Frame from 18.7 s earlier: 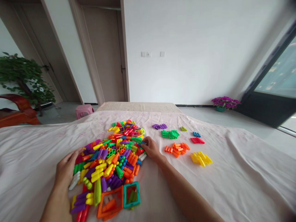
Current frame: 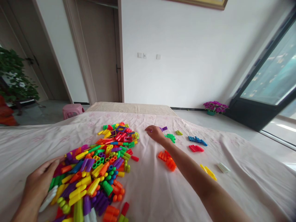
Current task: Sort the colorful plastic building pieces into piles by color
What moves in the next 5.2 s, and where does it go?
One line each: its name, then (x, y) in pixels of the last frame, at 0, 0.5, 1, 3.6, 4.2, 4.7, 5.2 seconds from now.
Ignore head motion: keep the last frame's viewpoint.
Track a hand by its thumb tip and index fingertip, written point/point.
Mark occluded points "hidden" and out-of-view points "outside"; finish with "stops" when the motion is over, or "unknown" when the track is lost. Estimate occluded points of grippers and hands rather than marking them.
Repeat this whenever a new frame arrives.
blue square frame tile: hidden hidden hidden hidden hidden (120, 132) (126, 158)
red square frame tile: hidden hidden hidden hidden hidden (127, 134) (137, 162)
green peg block: (131, 145) (135, 143) (163, 126) stops
right hand: (149, 133)/(146, 131) (138, 143)/(139, 141) (164, 127)/(165, 125) (126, 128)/(127, 130) (123, 131)/(123, 129) (124, 133)/(124, 134) (133, 161)/(133, 156)

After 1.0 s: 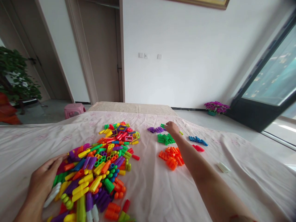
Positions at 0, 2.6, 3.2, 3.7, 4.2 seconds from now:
blue square frame tile: hidden hidden hidden (121, 132) (127, 156)
red square frame tile: hidden hidden hidden (128, 133) (138, 161)
left hand: (62, 158)/(64, 157) (62, 157)/(66, 154) (63, 156)/(66, 154) (51, 151)/(55, 147) (136, 162)/(135, 157)
right hand: (165, 126)/(166, 125) (127, 127)/(128, 129) (124, 131)/(124, 128) (125, 132)/(125, 133) (134, 159)/(134, 155)

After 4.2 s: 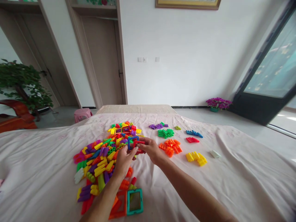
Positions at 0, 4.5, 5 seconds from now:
blue square frame tile: (132, 144) (231, 154) (231, 154)
red square frame tile: (140, 147) hidden (212, 144)
right hand: (137, 145)/(137, 143) (206, 141)/(204, 138) (137, 211)/(130, 186)

